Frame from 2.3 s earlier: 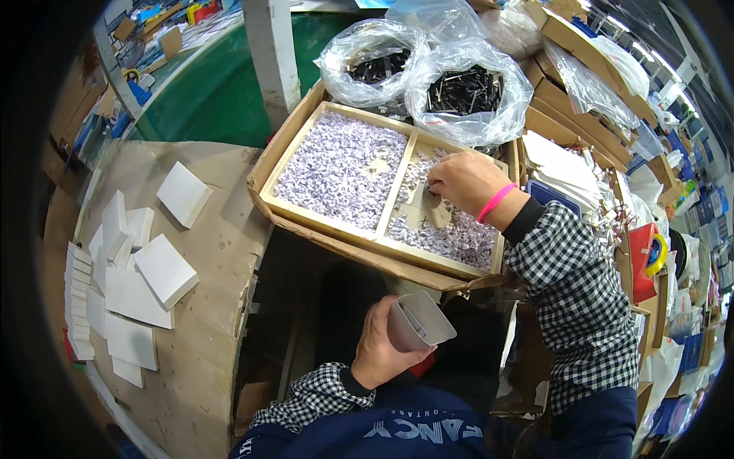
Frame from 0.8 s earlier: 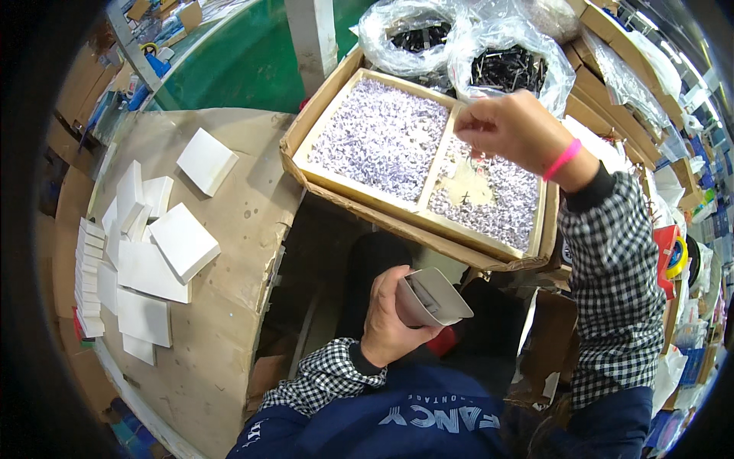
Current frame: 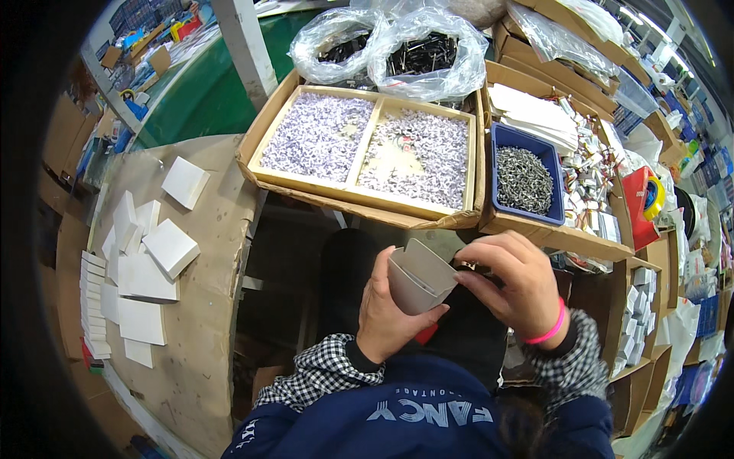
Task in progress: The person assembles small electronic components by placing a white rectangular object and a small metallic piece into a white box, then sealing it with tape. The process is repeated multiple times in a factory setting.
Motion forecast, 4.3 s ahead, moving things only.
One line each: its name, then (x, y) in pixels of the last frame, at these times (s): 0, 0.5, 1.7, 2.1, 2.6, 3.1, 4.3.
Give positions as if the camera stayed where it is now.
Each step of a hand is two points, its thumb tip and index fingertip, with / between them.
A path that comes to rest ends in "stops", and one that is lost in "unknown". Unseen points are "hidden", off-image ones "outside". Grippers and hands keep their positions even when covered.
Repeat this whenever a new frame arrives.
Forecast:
small white cardboard box: (420, 278) (460, 320) (449, 349) (451, 353) (461, 357) (461, 359) (445, 350)
left hand: (441, 308)/(393, 249) (454, 345)/(445, 293) (439, 345)/(450, 325) (445, 348)/(454, 331) (456, 360)/(464, 320) (455, 360)/(468, 342) (441, 337)/(440, 331)
right hand: (468, 281)/(469, 253) (477, 322)/(486, 297) (468, 348)/(466, 335) (466, 353)/(466, 336) (475, 357)/(476, 346) (470, 367)/(473, 343) (510, 327)/(511, 317)

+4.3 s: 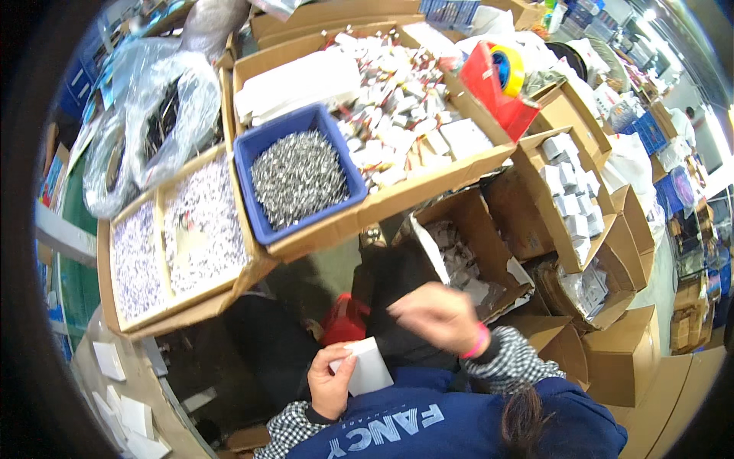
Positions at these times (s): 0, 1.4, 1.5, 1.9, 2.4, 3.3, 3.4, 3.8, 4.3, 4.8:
small white cardboard box: (366, 367) (360, 359) (360, 359) (360, 359) (365, 356) (365, 360) (365, 360) (374, 360) (362, 357) (243, 381)
piece of clear tape: hidden (532, 104) (532, 104) (527, 116) (522, 149) (363, 354) (364, 355) hidden hidden hidden
left hand: (354, 358)/(349, 353) (351, 348)/(346, 341) (350, 348)/(346, 341) (352, 351)/(345, 341) (360, 354)/(351, 338) (362, 371)/(348, 346) (363, 372)/(349, 347) (358, 366)/(359, 352) (362, 374)/(327, 342) (337, 362)/(315, 335)
right hand: (406, 319)/(399, 309) (546, 98)/(536, 105) (545, 105)/(535, 111) (535, 121)/(528, 121) (532, 152)/(526, 146) (368, 352)/(370, 331) (368, 353)/(370, 331) (368, 357)/(370, 335) (373, 380)/(362, 352) (271, 381)/(249, 350)

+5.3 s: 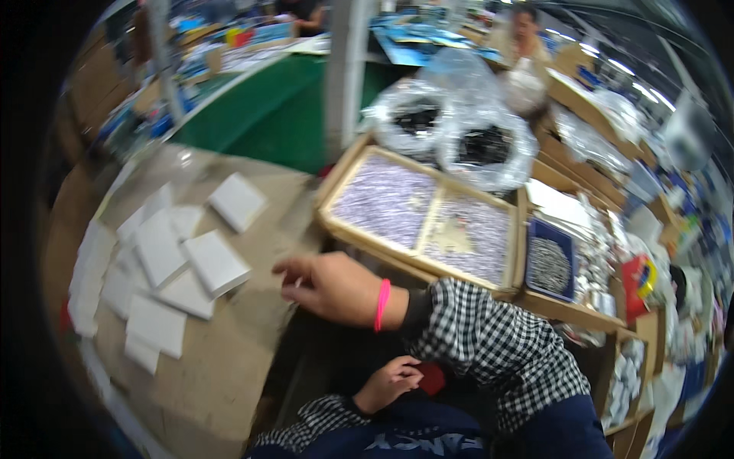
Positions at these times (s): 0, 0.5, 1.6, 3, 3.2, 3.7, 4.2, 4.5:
small white cardboard box: hidden (557, 202) (516, 362) (497, 368) (498, 372) (522, 406) (507, 377) (493, 357)
left hand: (418, 380)/(420, 365) (429, 373)/(431, 365) (507, 411)/(511, 326) (486, 399)/(485, 342) (481, 408)/(482, 351) (466, 444)/(506, 411) (487, 413)/(493, 361) (491, 388)/(475, 337)
right hand: (285, 291)/(281, 269) (556, 208)/(556, 196) (503, 406)/(522, 336) (493, 396)/(495, 355) (484, 407)/(493, 355) (517, 434)/(488, 409) (514, 401)/(495, 358) (470, 401)/(487, 366)

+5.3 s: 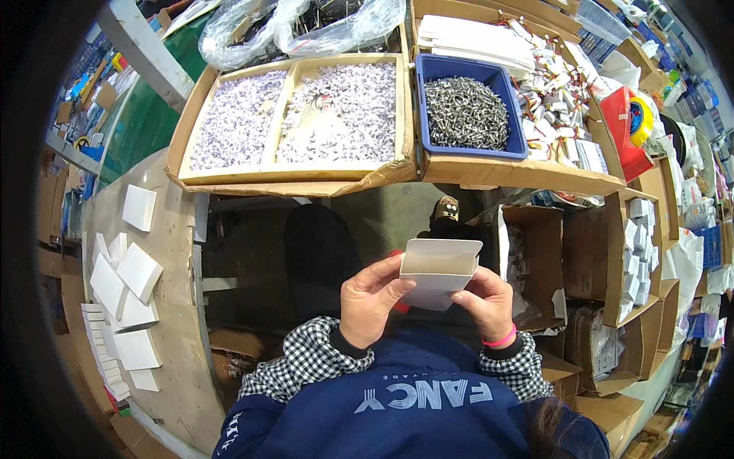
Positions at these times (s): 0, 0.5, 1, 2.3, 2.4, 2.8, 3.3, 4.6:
small white cardboard box: (436, 275) (420, 290) (424, 309) (431, 293) (430, 293) (430, 300) (437, 303) (427, 307)
left hand: (409, 286)/(405, 255) (401, 299)/(389, 263) (405, 310)/(406, 294) (439, 327)/(424, 259) (440, 326)/(423, 255) (442, 328)/(423, 251) (436, 324)/(433, 262) (435, 325)/(425, 268)
right hand: (450, 300)/(454, 269) (439, 314)/(443, 266) (445, 330)/(446, 298) (458, 289)/(454, 263) (456, 291)/(451, 266) (443, 302)/(441, 287) (441, 311)/(442, 278) (436, 320)/(439, 294)

